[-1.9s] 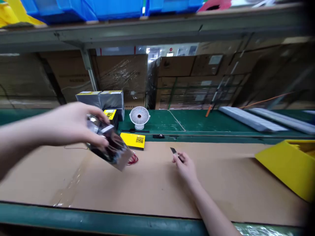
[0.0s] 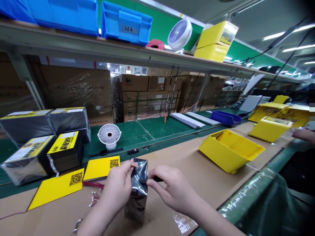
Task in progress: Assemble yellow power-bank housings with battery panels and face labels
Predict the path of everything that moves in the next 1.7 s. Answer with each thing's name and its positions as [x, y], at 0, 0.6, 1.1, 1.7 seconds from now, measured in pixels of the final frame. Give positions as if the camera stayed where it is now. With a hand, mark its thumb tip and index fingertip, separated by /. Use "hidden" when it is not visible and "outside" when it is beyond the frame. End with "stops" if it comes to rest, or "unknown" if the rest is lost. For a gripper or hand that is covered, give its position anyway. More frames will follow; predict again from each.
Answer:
plastic-wrapped pack of dark panels: [137, 190] [139, 186] [139, 177] [139, 178]
black-handled knife: [156, 178] [160, 175] [169, 175] hidden
left hand: [133, 167]/[139, 167] [133, 155]/[136, 150] [146, 183]/[154, 171] [140, 207]/[147, 208]
right hand: [151, 181]/[151, 182] [156, 169]/[163, 181] [168, 169]/[169, 177] [157, 189]/[153, 191]

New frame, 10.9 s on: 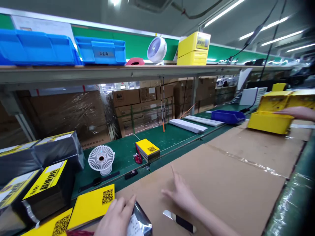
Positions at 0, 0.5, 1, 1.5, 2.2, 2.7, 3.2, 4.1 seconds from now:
plastic-wrapped pack of dark panels: [135, 224] [137, 225] [139, 226] outside outside outside outside outside
black-handled knife: [180, 222] [180, 222] [180, 222] [177, 225] outside outside outside outside
thick stack of yellow QR panels with red wires: [148, 150] [146, 149] [145, 150] [141, 158] stops
right hand: [164, 188]/[172, 165] [146, 161]/[161, 149] [148, 165]/[161, 152] outside/[187, 228] outside outside outside outside

